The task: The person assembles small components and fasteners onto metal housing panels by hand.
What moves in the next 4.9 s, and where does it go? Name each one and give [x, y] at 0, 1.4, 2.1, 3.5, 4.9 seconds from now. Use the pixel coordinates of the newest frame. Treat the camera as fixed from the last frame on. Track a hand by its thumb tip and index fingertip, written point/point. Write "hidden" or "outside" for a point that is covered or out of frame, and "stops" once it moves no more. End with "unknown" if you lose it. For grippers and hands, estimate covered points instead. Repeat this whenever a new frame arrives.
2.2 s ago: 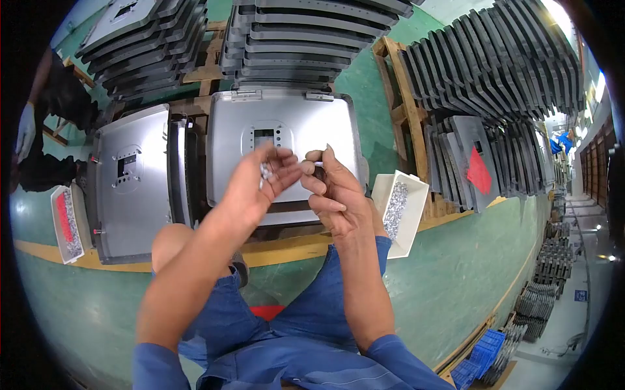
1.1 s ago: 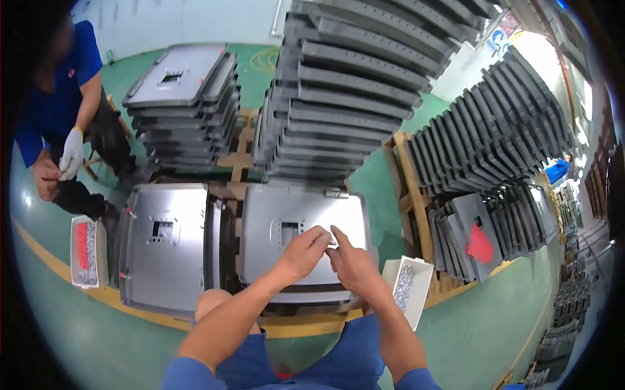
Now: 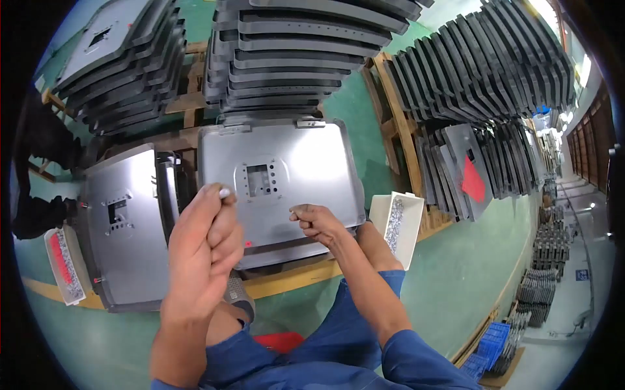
handful of small grey caps: [225, 193] [241, 205] [238, 204] [251, 208] [244, 211]
left hand: [216, 190]/[230, 200] [229, 187]/[243, 205] [227, 186]/[240, 209] [238, 192]/[250, 212] [230, 194]/[243, 216]
right hand: [297, 211]/[292, 212] [315, 125]/[318, 123] [309, 124]/[308, 123] [316, 125]/[318, 123] [317, 124]/[320, 124]

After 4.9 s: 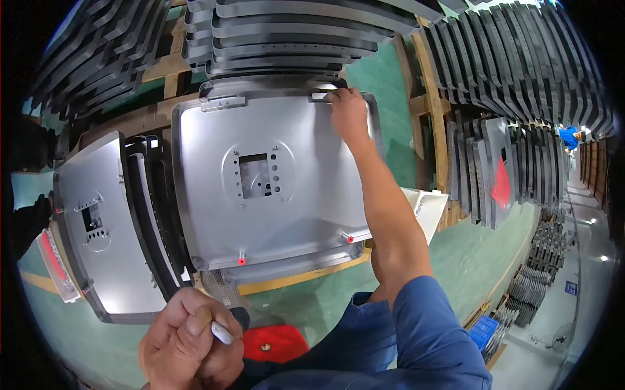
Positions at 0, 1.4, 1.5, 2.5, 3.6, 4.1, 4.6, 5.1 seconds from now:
handful of small grey caps: [222, 332] [82, 347] [82, 346] [85, 345] [81, 348] [87, 346] stops
left hand: [189, 310]/[222, 328] [65, 318]/[84, 332] [65, 317]/[84, 331] [71, 319]/[83, 329] [68, 315]/[81, 324] [70, 315]/[88, 329] stops
right hand: [335, 95]/[340, 94] [233, 104]/[231, 105] [234, 105]/[231, 105] [236, 102]/[238, 104] [230, 99]/[238, 96] [231, 97]/[235, 97] [230, 101]/[235, 102] [227, 101]/[235, 98]

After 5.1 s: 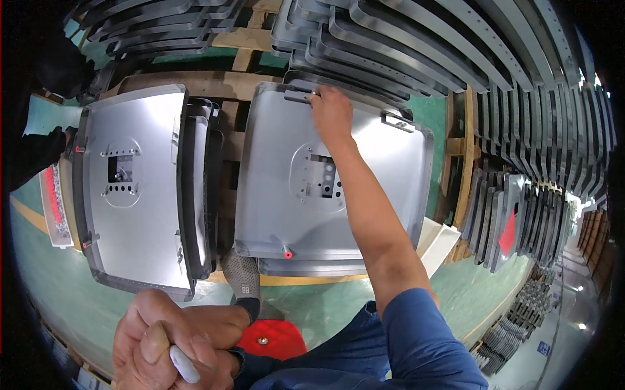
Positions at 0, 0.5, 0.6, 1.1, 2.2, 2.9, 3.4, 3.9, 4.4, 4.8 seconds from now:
silver metal housing panel: [334, 177] [334, 177] [334, 177] [334, 177] [334, 177] [334, 177] [334, 177] [334, 177] [351, 186] [370, 200]
handful of small grey caps: [185, 365] [186, 344] [193, 361] [202, 355] [184, 320] [239, 262] [229, 281] [218, 297] hidden hidden
left hand: [152, 321]/[183, 337] [154, 314]/[170, 339] [161, 325]/[187, 340] [162, 321]/[192, 337] [164, 267]/[202, 252] [227, 206]/[266, 207] [216, 225]/[252, 223] [197, 253]/[235, 228] [245, 194]/[246, 212] [245, 169]/[220, 176]
right hand: [312, 96]/[317, 95] [314, 98]/[320, 98] [316, 96]/[318, 100] [314, 96]/[315, 94] [318, 91]/[320, 83] [311, 93]/[312, 90] [306, 96]/[308, 93] [329, 87]/[334, 79] [422, 206]/[425, 206] [416, 189]/[415, 195]

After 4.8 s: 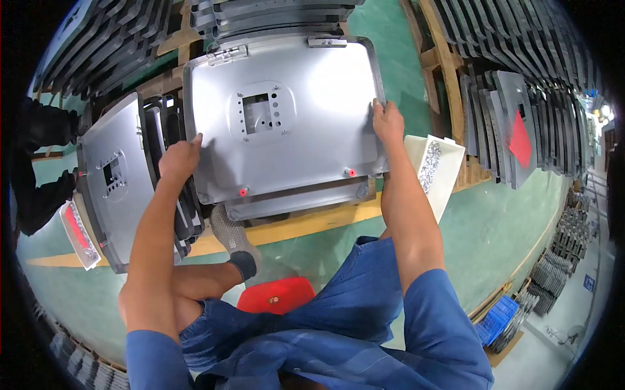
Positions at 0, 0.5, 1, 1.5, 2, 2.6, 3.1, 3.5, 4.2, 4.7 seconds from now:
silver metal housing panel: [281, 114] [247, 109] [121, 184] [127, 194] stops
handful of small grey caps: hidden hidden hidden hidden hidden hidden [229, 258] [237, 262] [252, 282] [214, 269]
left hand: [196, 137]/[182, 152] [154, 143]/[154, 148] [82, 223]/[83, 231] [88, 230]/[89, 234] [99, 255]/[105, 251] [220, 232]/[245, 242] [199, 225]/[218, 238] [206, 238]/[233, 238] [239, 270]/[261, 257] [204, 249]/[228, 247]
right hand: [378, 102]/[383, 111] [380, 100]/[381, 104] [201, 141]/[210, 134] [173, 170]/[182, 166] [167, 224]/[176, 212] [250, 282]/[246, 271] [236, 266]/[225, 259] [239, 253]/[231, 237] [225, 87]/[233, 81] [217, 71]/[222, 70]

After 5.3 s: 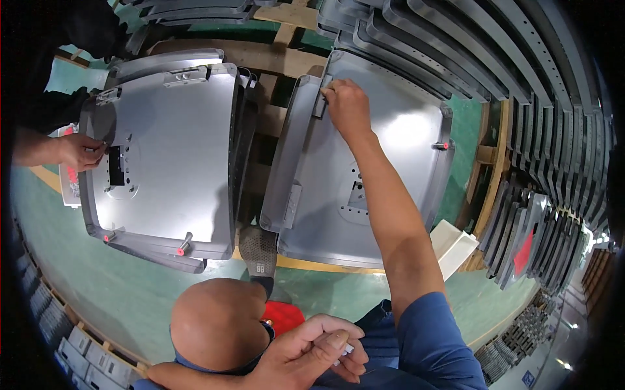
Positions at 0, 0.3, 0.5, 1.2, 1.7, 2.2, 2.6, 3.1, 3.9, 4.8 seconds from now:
handful of small grey caps: [345, 352] [344, 353] [342, 357] [339, 371] [329, 364] [326, 364] [327, 363] [328, 369] [314, 345] hidden
left hand: [333, 336]/[357, 337] [334, 336]/[355, 334] [339, 342]/[357, 340] [334, 357]/[352, 358] [311, 357]/[339, 353] [309, 357]/[338, 355] [313, 357]/[340, 354] [318, 361]/[339, 354] [302, 342]/[318, 315] [342, 378]/[360, 367]
right hand: [326, 90]/[332, 93] [337, 91]/[345, 99] [367, 123]/[357, 141] [344, 106]/[341, 109] [333, 94]/[333, 99] [334, 93]/[337, 94] [331, 94]/[335, 94] [326, 95]/[331, 95] [326, 348]/[324, 336] [310, 194]/[309, 190]

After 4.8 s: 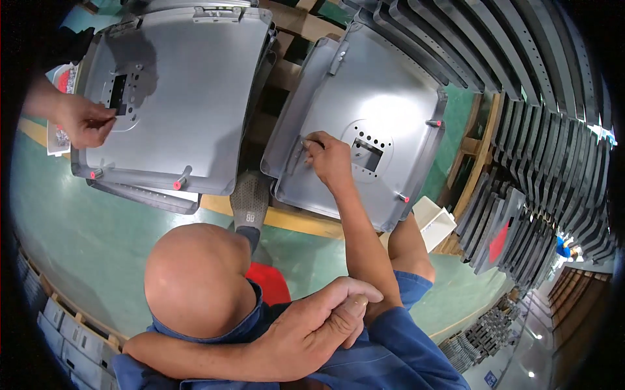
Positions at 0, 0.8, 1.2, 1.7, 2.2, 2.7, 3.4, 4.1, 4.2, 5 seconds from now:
handful of small grey caps: hidden hidden [322, 296] [323, 307] [325, 316] [326, 325] [328, 325] hidden hidden hidden
left hand: [363, 308]/[375, 300] [359, 311]/[371, 305] [319, 265]/[339, 251] [307, 261]/[325, 248] [356, 320]/[364, 300] [353, 326]/[361, 302] [356, 328]/[361, 307] [331, 290]/[339, 281] [331, 242]/[331, 238] [294, 107]/[277, 109]
right hand: [309, 145]/[308, 142] [299, 154]/[299, 151] [321, 152]/[329, 133] [315, 294]/[323, 285] [318, 162]/[316, 157] [304, 159]/[306, 156] [298, 160]/[299, 156] [336, 159]/[340, 158] [387, 160]/[389, 163] [407, 177]/[406, 180]

